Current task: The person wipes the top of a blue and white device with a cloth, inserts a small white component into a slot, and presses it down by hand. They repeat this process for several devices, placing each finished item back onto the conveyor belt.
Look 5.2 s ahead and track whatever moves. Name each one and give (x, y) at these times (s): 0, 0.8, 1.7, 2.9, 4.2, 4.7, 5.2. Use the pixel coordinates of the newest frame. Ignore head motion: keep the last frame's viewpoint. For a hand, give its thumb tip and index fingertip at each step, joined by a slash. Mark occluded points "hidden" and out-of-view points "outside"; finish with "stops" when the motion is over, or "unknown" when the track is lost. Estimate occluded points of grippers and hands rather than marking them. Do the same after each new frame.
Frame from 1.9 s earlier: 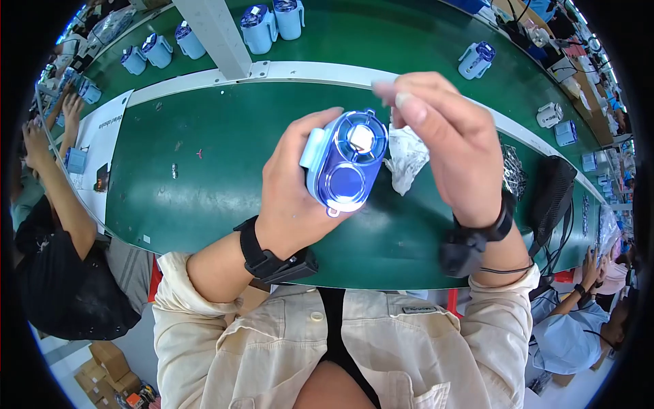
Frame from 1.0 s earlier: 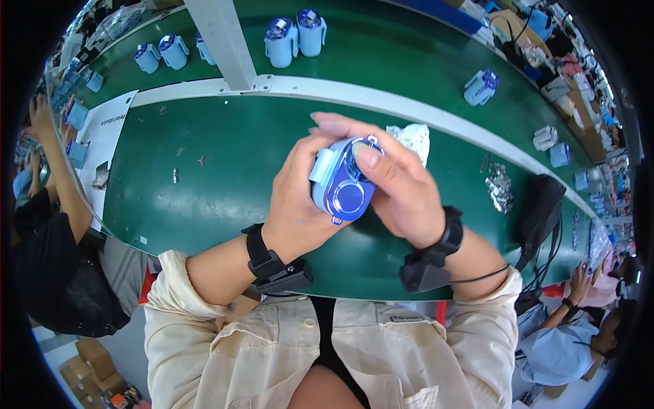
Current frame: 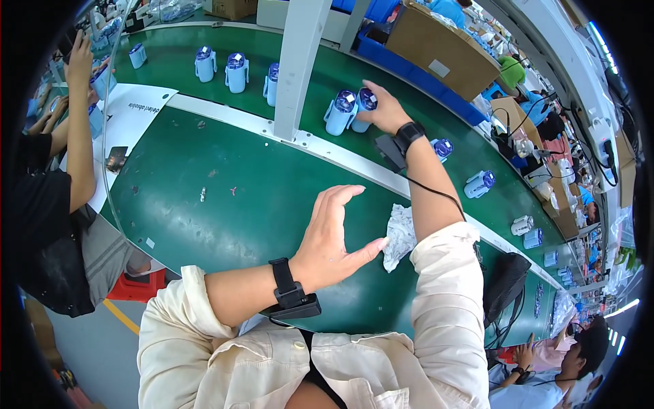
light blue device with purple top: (364, 108) (399, 260) (394, 237) (417, 237) (413, 232) (407, 248) (405, 242)
left hand: (379, 244)/(359, 187) (381, 294)/(386, 234) (366, 244)/(358, 202) (362, 219)/(358, 192) (366, 235)/(348, 191) (371, 257)/(354, 208) (374, 258)/(357, 202)
right hand: (359, 115)/(371, 75) (423, 273)/(428, 245) (398, 229)/(399, 226) (397, 232)/(406, 222) (398, 236)/(401, 209) (393, 233)/(372, 211) (403, 226)/(378, 206)

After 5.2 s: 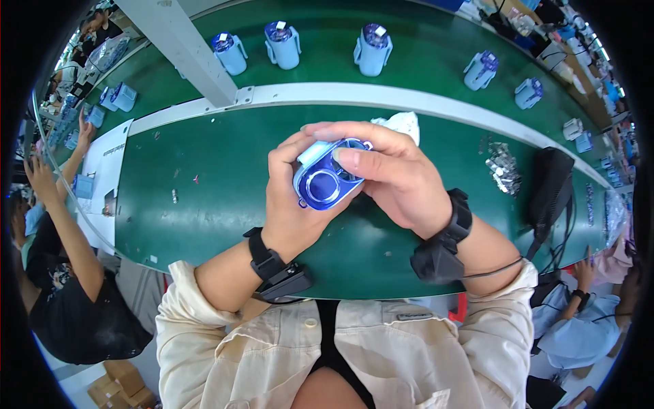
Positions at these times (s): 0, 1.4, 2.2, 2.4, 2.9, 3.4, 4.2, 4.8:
light blue device with purple top: (329, 173) (503, 84) stops
light blue device with purple top: (373, 49) (336, 199) (303, 171) (301, 169) (303, 163) (301, 158) (316, 163) (318, 161)
left hand: (356, 194)/(305, 135) (365, 245)/(361, 159) (332, 171)/(297, 130) (329, 167)/(296, 129) (333, 171)/(300, 127) (327, 167)/(296, 123) (345, 179)/(305, 128) (343, 182)/(311, 132)
right hand: (353, 146)/(318, 131) (392, 211)/(354, 158) (334, 152)/(342, 155) (331, 151)/(339, 153) (346, 156)/(344, 142) (345, 158)/(341, 141) (330, 142)/(300, 129) (331, 151)/(291, 129)

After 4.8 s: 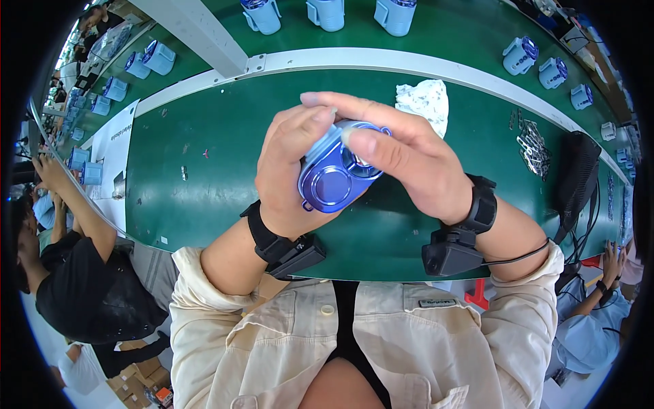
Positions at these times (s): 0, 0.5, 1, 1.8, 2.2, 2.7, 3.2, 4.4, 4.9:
light blue device with purple top: (338, 167) (339, 166) (335, 171) (339, 164) (497, 43) (507, 48) stops
light blue device with purple top: (394, 14) (394, 14) (394, 14) (394, 14) (394, 14) (394, 14) (373, 189) (342, 148) (350, 150)
left hand: (371, 170)/(332, 112) (374, 173)/(332, 112) (370, 174)/(321, 115) (374, 173)/(320, 112) (379, 173)/(316, 96) (375, 171)/(321, 96) (389, 246)/(390, 128) (384, 175)/(328, 108) (379, 167)/(332, 104)
right hand: (357, 141)/(308, 107) (368, 143)/(319, 102) (366, 150)/(311, 103) (366, 143)/(324, 96) (491, 25)/(483, 29) (453, 22)/outside (419, 207)/(376, 125) (378, 132)/(371, 109) (397, 137)/(386, 112)

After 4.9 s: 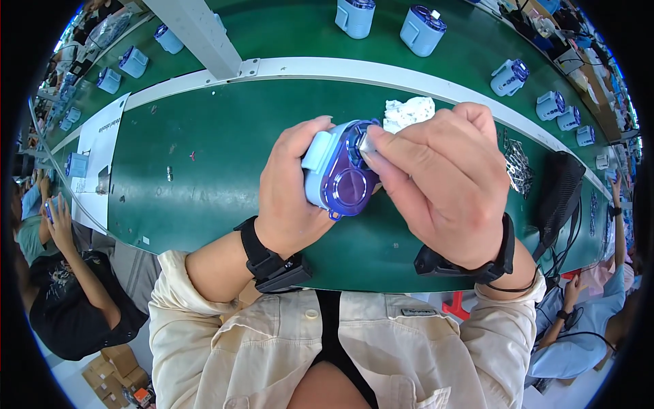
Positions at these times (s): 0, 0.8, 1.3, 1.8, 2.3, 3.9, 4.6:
light blue device with purple top: (340, 169) (342, 172) (339, 178) (338, 163) (315, 27) (335, 18) (335, 18)
light blue device with purple top: (355, 16) (355, 16) (355, 16) (355, 16) (355, 16) (336, 156) (320, 148)
left hand: (365, 184)/(325, 119) (375, 203)/(331, 122) (370, 199)/(327, 128) (363, 192)/(319, 120) (343, 144)/(263, 84) (361, 177)/(324, 107) (350, 162)/(308, 101)
right hand: (387, 157)/(380, 134) (394, 129)/(353, 94) (372, 151)/(318, 119) (357, 129)/(309, 113) outside/(324, 1) (376, 137)/(371, 123) (364, 154)/(347, 112)

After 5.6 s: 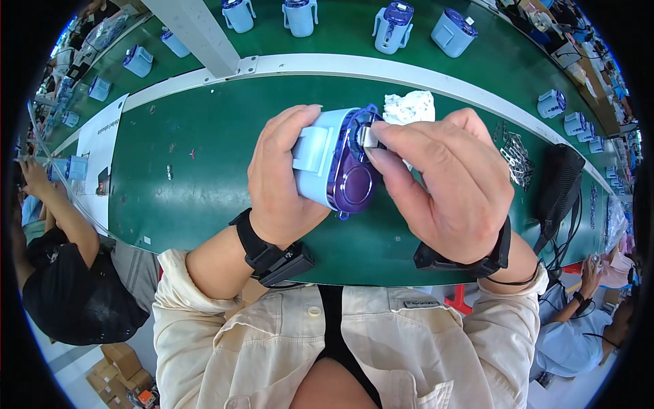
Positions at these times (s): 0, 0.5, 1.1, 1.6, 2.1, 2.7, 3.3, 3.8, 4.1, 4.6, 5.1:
light blue device with purple top: (335, 162) (338, 158) (332, 164) (329, 165) (339, 165) (351, 168) (348, 170) (347, 177) (347, 170) (345, 173) (349, 169)
left hand: (351, 164)/(314, 108) (348, 164)/(313, 107) (350, 171)/(305, 114) (356, 179)/(311, 115) (351, 171)/(319, 114) (355, 174)/(328, 118) (355, 170)/(328, 117) (361, 182)/(329, 121) (359, 176)/(327, 117) stops
right hand: (386, 151)/(384, 128) (380, 157)/(381, 124) (364, 184)/(359, 139) (394, 169)/(376, 132) (393, 168)/(391, 137) (401, 161)/(408, 137) (395, 172)/(400, 144) (396, 181)/(406, 151) (397, 170)/(411, 145) (392, 166)/(404, 141) (392, 163)/(400, 143)

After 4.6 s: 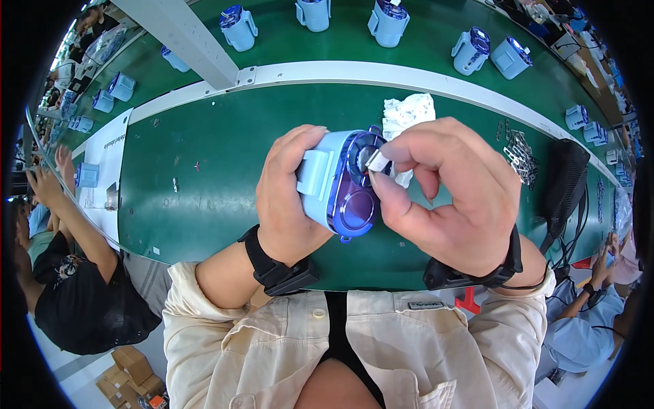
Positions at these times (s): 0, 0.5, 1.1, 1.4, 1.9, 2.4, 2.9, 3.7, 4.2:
light blue device with purple top: (340, 183) (344, 178) (341, 189) (343, 199) (347, 196) (345, 192) (347, 130) (393, 34) (393, 34)
light blue device with purple top: (511, 57) (511, 57) (511, 57) (511, 57) (511, 57) (511, 57) (511, 57) (548, 77) (553, 80)
left hand: (353, 183)/(315, 128) (353, 183)/(317, 129) (360, 195)/(322, 137) (365, 200)/(326, 143) (369, 201)/(325, 143) (368, 201)/(328, 145) (374, 188)/(314, 116) (362, 173)/(310, 100) (489, 60)/(448, 3)
right hand: (386, 174)/(394, 149) (386, 171)/(392, 151) (363, 171)/(323, 146) (372, 170)/(321, 153) (377, 169)/(331, 152) (375, 162)/(330, 146) (374, 87)/(341, 79) (531, 43)/(556, 38) (550, 75)/(572, 74)

